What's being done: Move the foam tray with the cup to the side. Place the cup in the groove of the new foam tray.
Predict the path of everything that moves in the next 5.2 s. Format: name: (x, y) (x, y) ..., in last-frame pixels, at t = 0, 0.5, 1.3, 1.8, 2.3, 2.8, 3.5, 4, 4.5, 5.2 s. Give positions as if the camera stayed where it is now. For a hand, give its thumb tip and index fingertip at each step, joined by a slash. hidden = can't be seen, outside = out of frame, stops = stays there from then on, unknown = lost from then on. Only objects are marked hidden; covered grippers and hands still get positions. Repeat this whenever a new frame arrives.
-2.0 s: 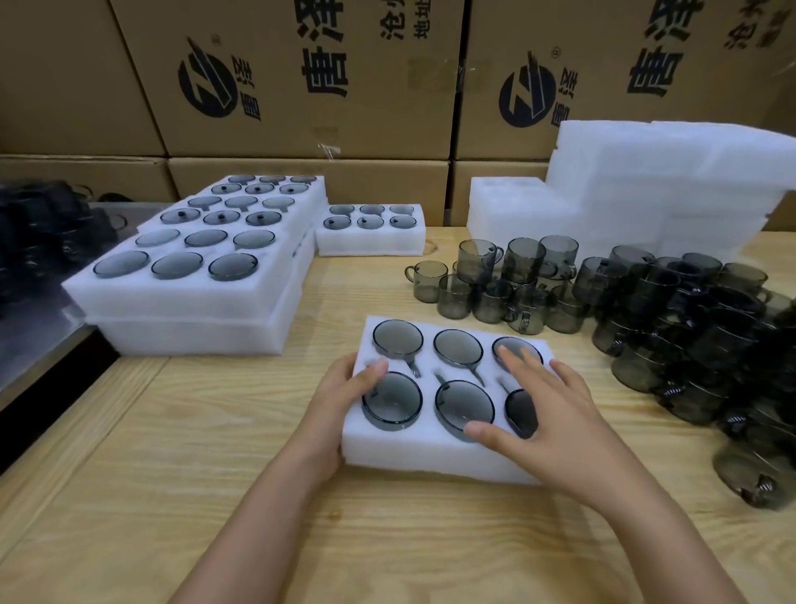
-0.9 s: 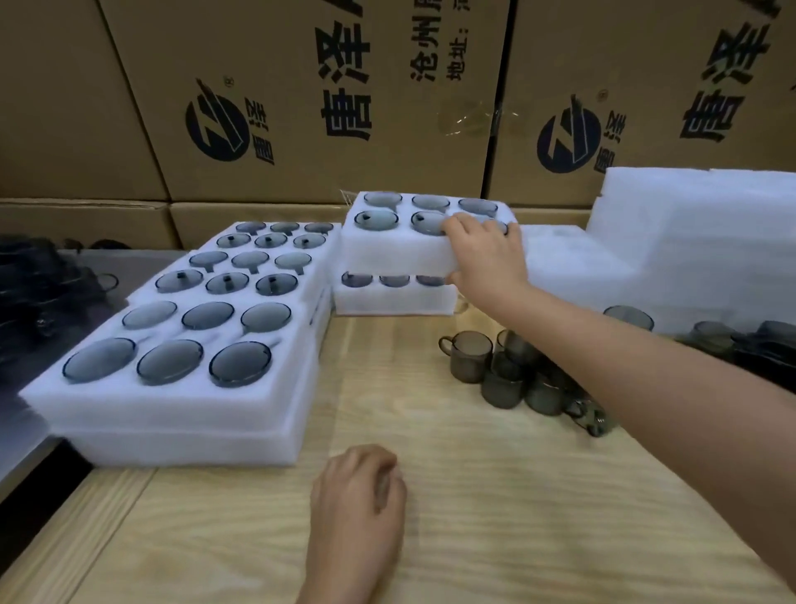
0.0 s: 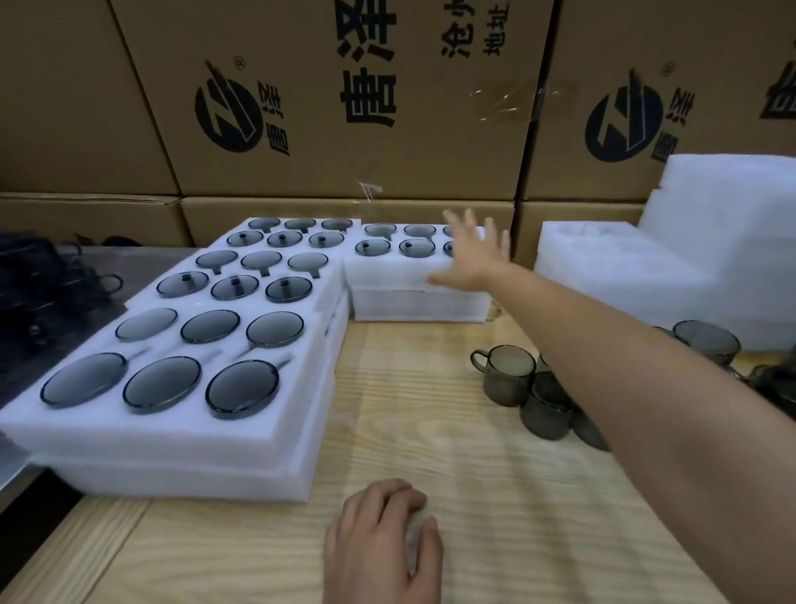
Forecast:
white foam tray: (607, 254) (585, 241) outside outside outside outside outside outside outside outside
smoky glass cup: outside outside outside outside outside outside outside (562, 603) (540, 594) (495, 551)
left hand: (441, 528)/(440, 512) (437, 527)/(436, 494) (328, 529)/(338, 495) outside/(437, 520) outside/(444, 529) outside/(506, 547) outside/(523, 548) (524, 603)/(529, 533) outside/(559, 574) (462, 575)/(433, 488)
right hand: (425, 277)/(451, 216) (578, 266)/(603, 252) outside outside outside outside outside outside outside/(531, 486) (599, 360)/(590, 343)

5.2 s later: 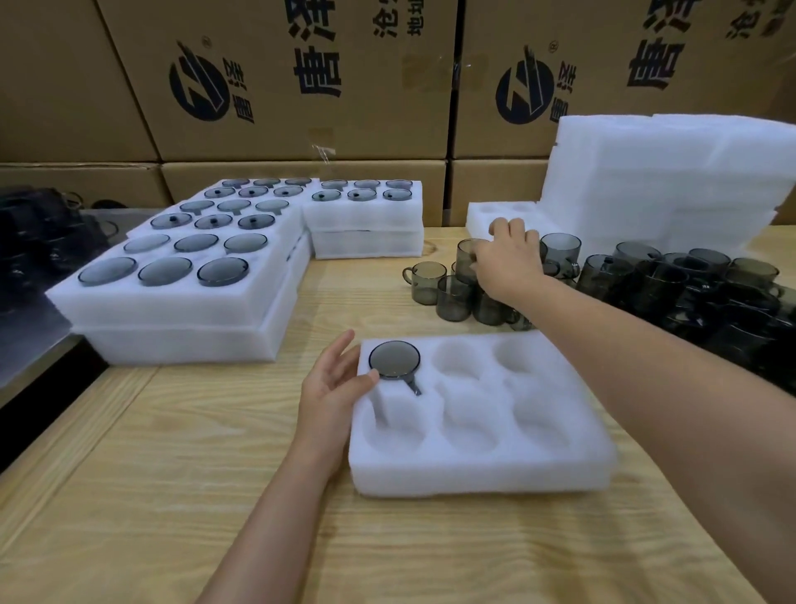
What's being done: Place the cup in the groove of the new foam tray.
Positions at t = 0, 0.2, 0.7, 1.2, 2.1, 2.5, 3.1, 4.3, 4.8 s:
smoky glass cup: (470, 258) (463, 256) (477, 346) (461, 360) stops
smoky glass cup: (528, 261) (528, 261) (528, 261) (528, 261) (528, 261) (524, 258) (532, 326) hidden (514, 361)
left hand: (374, 377)/(358, 333) (378, 378)/(365, 338) (378, 374)/(369, 340) (376, 376)/(368, 341) (380, 365)/(375, 332) (381, 367)/(375, 332) (383, 367)/(376, 334) (589, 407)/(507, 326) (446, 318)/(439, 289)
right hand: (484, 259)/(482, 251) (464, 257)/(461, 250) (444, 320)/(459, 300) (423, 335)/(452, 323) (430, 324)/(432, 318) (544, 266)/(544, 257) (515, 316)/(532, 321) (507, 328)/(502, 321) (512, 326)/(498, 324)

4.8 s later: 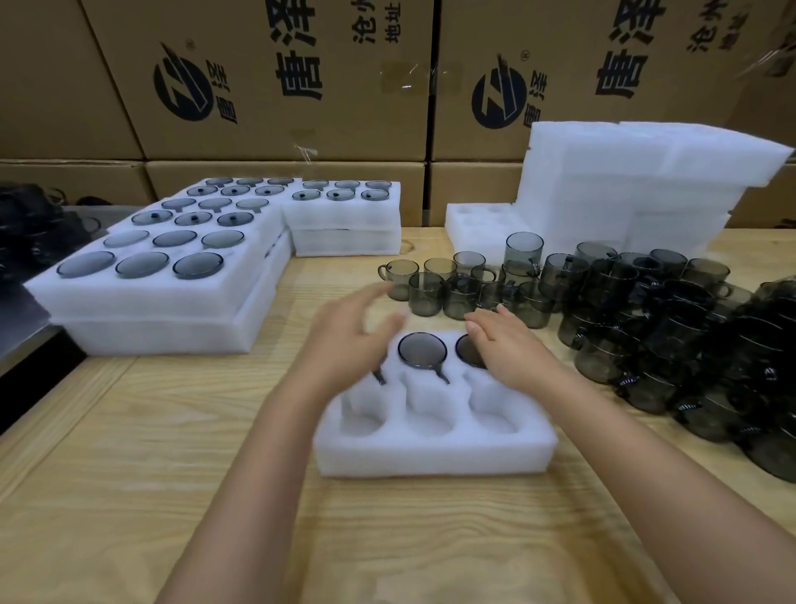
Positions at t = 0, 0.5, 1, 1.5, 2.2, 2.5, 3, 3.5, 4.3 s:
smoky glass cup: (522, 254) (522, 254) (521, 246) (499, 227) (390, 366) (378, 364) (356, 396) (364, 409) (359, 404)
left hand: (405, 310)/(401, 283) (345, 351)/(345, 319) (344, 355)/(349, 323) (346, 353)/(349, 322) (339, 343)/(349, 318) (345, 373)/(358, 323) (331, 399)/(351, 357) (347, 339)/(368, 303) (353, 394)/(341, 323)
right hand: (473, 319)/(464, 318) (470, 314)/(470, 301) (503, 252)/(502, 266) (495, 229)/(492, 234) (376, 387)/(416, 385) (381, 394)/(393, 367) (358, 425)/(334, 350) (370, 342)/(378, 313) (367, 354)/(380, 317)

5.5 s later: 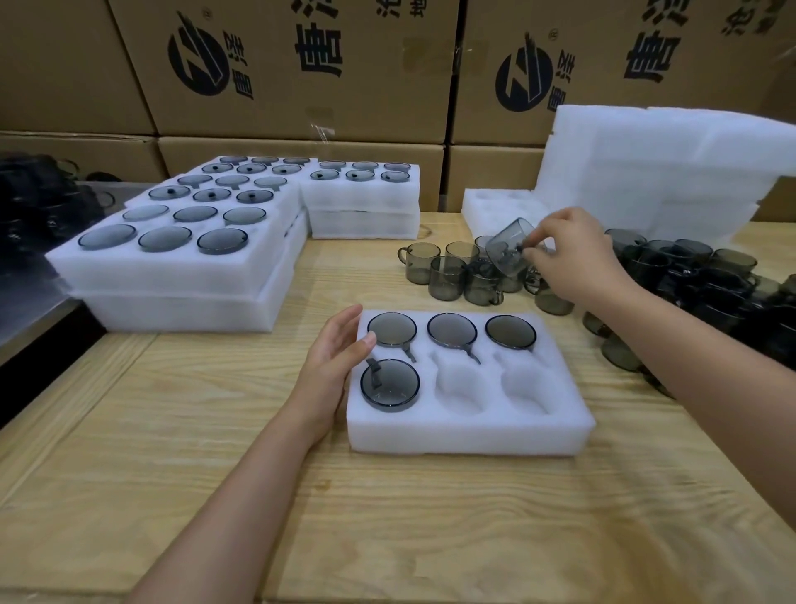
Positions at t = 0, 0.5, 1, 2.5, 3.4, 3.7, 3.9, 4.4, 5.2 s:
white foam tray: (464, 380) (463, 382) (465, 382) (432, 350) (429, 341) stops
smoky glass cup: (511, 248) (483, 361) (454, 368) (440, 352) (424, 336) stops
smoky glass cup: (589, 263) (589, 263) (589, 263) (589, 263) (586, 258) (530, 297) (497, 328) stops
left hand: (376, 341)/(369, 307) (377, 340)/(371, 305) (374, 339)/(374, 308) (465, 413)/(439, 339) (455, 389)/(444, 336) (452, 390)/(442, 336) (468, 392)/(458, 319) (476, 391)/(477, 324) (546, 368)/(475, 268)
right hand: (528, 243)/(521, 245) (476, 315)/(473, 290) (436, 371)/(470, 380) (503, 332)/(495, 305) (582, 260)/(575, 268) (530, 316)/(556, 297) (505, 349)/(509, 313) (500, 349)/(487, 316) (499, 264)/(496, 250)

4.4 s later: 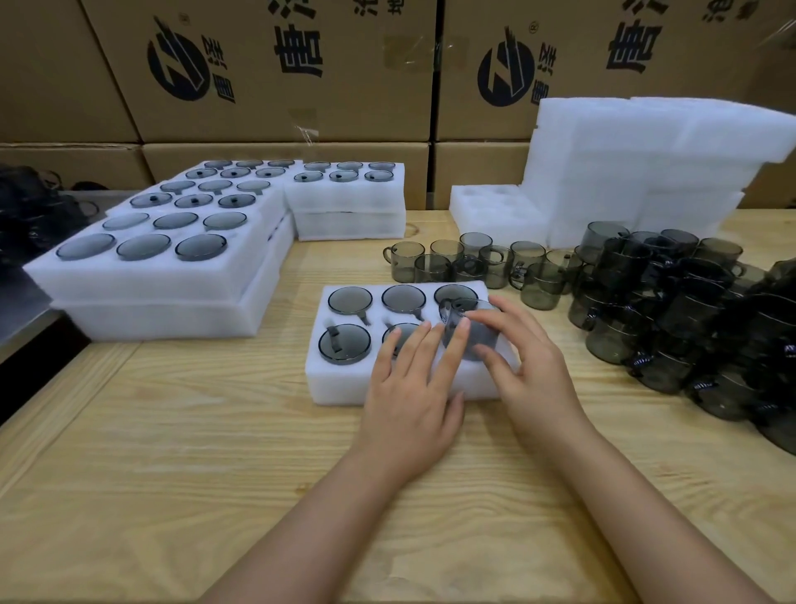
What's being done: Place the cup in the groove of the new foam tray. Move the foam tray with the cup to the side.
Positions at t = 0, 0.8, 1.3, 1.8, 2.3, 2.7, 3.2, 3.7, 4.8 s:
white foam tray: (408, 342) (410, 341) (410, 341) (410, 341) (379, 344) (363, 344) (364, 344) (353, 331) (343, 244)
smoky glass cup: (474, 334) (477, 329) (440, 294) (408, 264) (379, 236) stops
smoky glass cup: (407, 262) (407, 262) (407, 262) (407, 262) (407, 262) (401, 259) (431, 258) stops
left hand: (457, 390)/(455, 322) (524, 364)/(452, 266) (512, 381)/(452, 291) (512, 372)/(466, 274) (262, 319)/(275, 312) (258, 328)/(270, 307) (277, 324)/(278, 307) (235, 319)/(245, 309) (255, 324)/(268, 320)
right hand: (480, 347)/(464, 314) (478, 261)/(477, 247) (460, 298)/(465, 269) (447, 318)/(438, 285) (410, 324)/(413, 300) (403, 264)/(391, 253) (425, 263)/(425, 256) (352, 380)/(342, 326) (341, 273)/(343, 241)

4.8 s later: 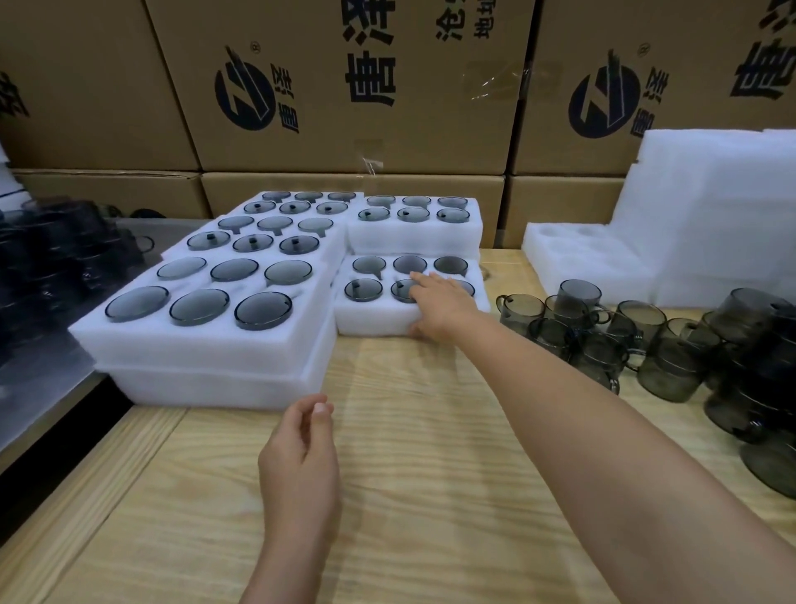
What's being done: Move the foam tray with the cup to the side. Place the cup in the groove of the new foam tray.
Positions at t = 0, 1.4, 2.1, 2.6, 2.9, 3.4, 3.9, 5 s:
white foam tray: (585, 260) (575, 235) (559, 520) (559, 521) (553, 505) (567, 508) stops
smoky glass cup: (598, 360) (598, 360) (598, 360) (598, 360) (598, 360) (597, 366) (526, 384) (468, 447)
left hand: (318, 405)/(334, 402) (329, 411)/(340, 404) (334, 418)/(351, 412) (444, 436)/(433, 391) (436, 431)/(433, 399) (433, 423)/(433, 401) (432, 424)/(433, 403) (443, 425)/(443, 405)
right hand: (407, 327)/(409, 288) (575, 236)/(589, 249) (773, 591)/(712, 563) outside (725, 490)/(688, 443) (604, 366)/(605, 371) (519, 360)/(528, 388) (446, 427)/(437, 388)

